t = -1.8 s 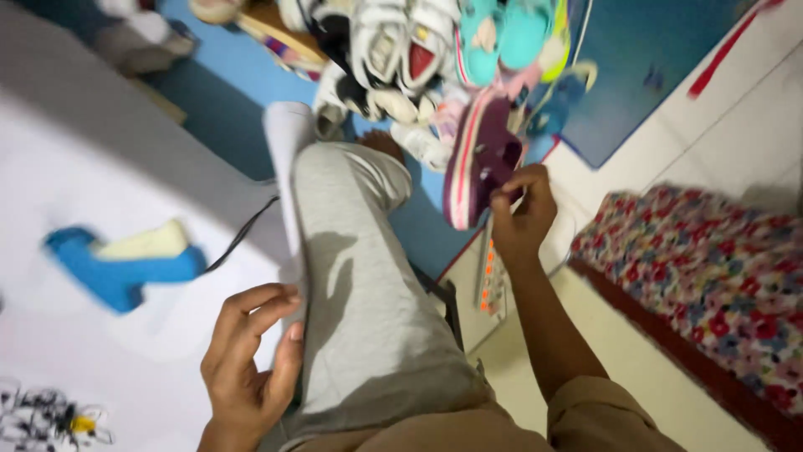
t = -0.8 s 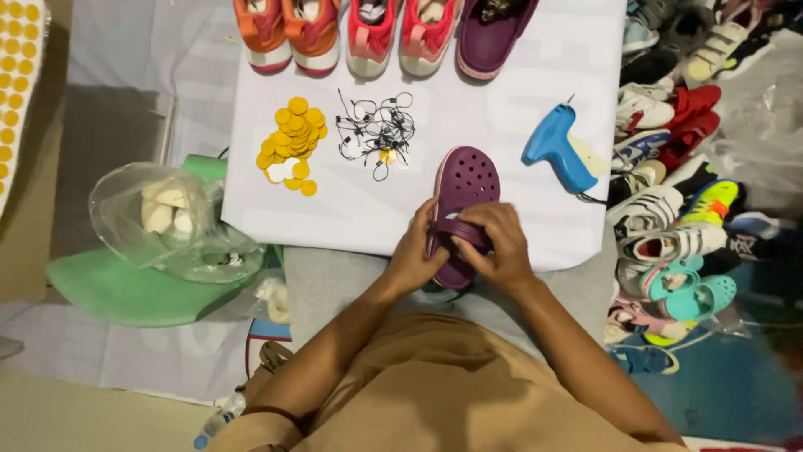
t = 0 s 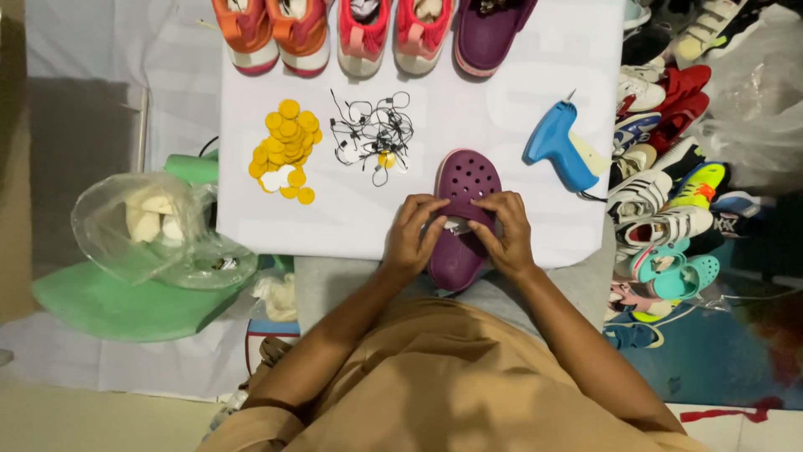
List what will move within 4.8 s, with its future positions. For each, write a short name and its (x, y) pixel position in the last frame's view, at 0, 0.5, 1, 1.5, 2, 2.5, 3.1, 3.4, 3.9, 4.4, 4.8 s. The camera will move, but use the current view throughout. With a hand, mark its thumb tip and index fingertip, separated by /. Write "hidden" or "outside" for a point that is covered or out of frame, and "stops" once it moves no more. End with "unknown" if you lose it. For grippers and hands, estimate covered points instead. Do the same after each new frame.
purple clog: (462, 220) (458, 211) (462, 196) stops
round yellow tag with black string: (386, 159) (386, 159) (386, 159) (386, 159) (386, 159) (386, 159) (386, 159) (386, 159) (437, 208) (466, 213) (464, 206)
left hand: (444, 221)/(449, 202) (439, 212)/(446, 196) (450, 204)/(448, 178) (444, 199)/(444, 173) (431, 199)/(445, 173) (434, 196)/(452, 169) (406, 182)/(401, 156) (384, 179)/(381, 179) (408, 178)/(410, 176) (421, 188)/(422, 190) (415, 199)/(418, 200)
right hand: (470, 221)/(472, 202) (478, 211)/(469, 198) (467, 204)/(470, 181) (467, 203)/(469, 176) (482, 198)/(473, 170) (476, 205)/(474, 173) (471, 210)/(488, 167) (472, 214)/(497, 162) (453, 222)/(471, 178) (465, 219)/(459, 219) (475, 212)/(468, 211)

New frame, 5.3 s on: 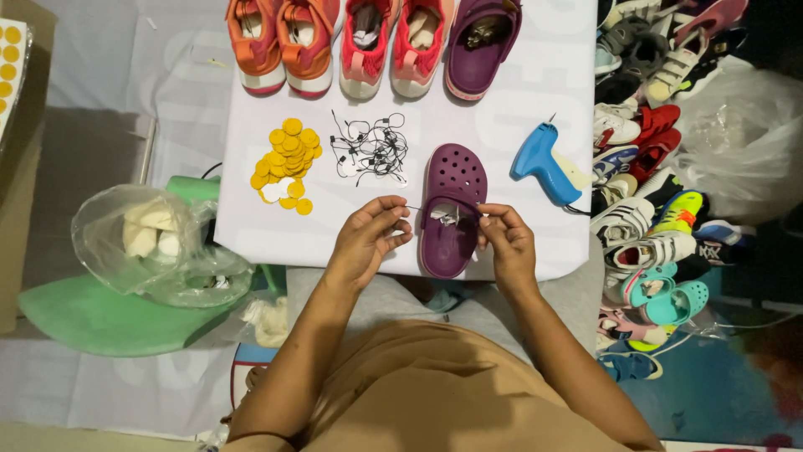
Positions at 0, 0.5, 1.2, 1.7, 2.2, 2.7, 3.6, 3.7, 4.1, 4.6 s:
round yellow tag with black string: (449, 217) (450, 210) (441, 266) (459, 253) (441, 245) (439, 234) (397, 201) (396, 199) (394, 206) (387, 206)
left hand: (399, 210)/(401, 203) (385, 211)/(392, 196) (431, 237)/(440, 222) (403, 226)/(408, 212) (445, 258)/(445, 233) (433, 241)/(436, 237) (394, 206)/(397, 207) (392, 206)/(396, 204) (398, 212)/(399, 208) (389, 212)/(388, 201)
right hand: (483, 220)/(480, 207) (519, 212)/(520, 201) (437, 259)/(439, 254) (470, 237)/(462, 223) (459, 248)/(451, 227) (458, 247)/(452, 234) (523, 219)/(521, 209) (523, 219)/(521, 209) (493, 209)/(495, 193) (485, 203)/(480, 196)

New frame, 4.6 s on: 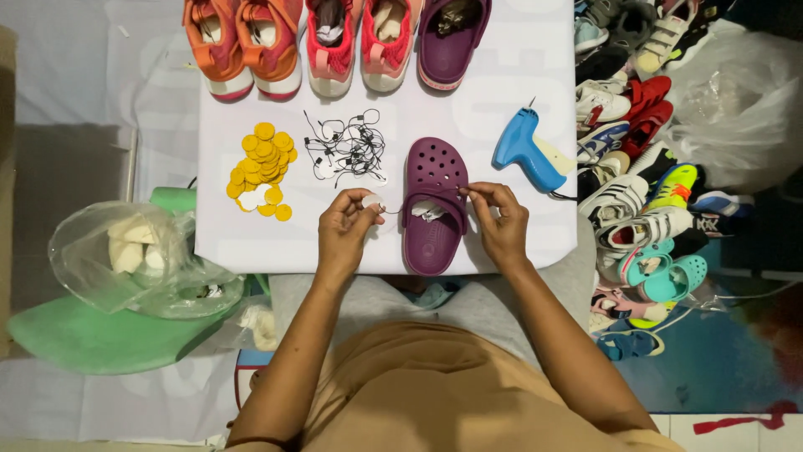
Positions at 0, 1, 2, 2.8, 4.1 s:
round yellow tag with black string: (373, 202) (375, 199) (377, 220) (382, 215) (378, 242)
left hand: (376, 208)/(375, 197) (412, 237)/(420, 213) (370, 226)/(374, 222) (369, 216)/(372, 213) (370, 245)/(367, 237)
right hand: (472, 192)/(467, 186) (436, 235)/(428, 228) (445, 239)/(438, 232) (428, 276)/(421, 273) unknown

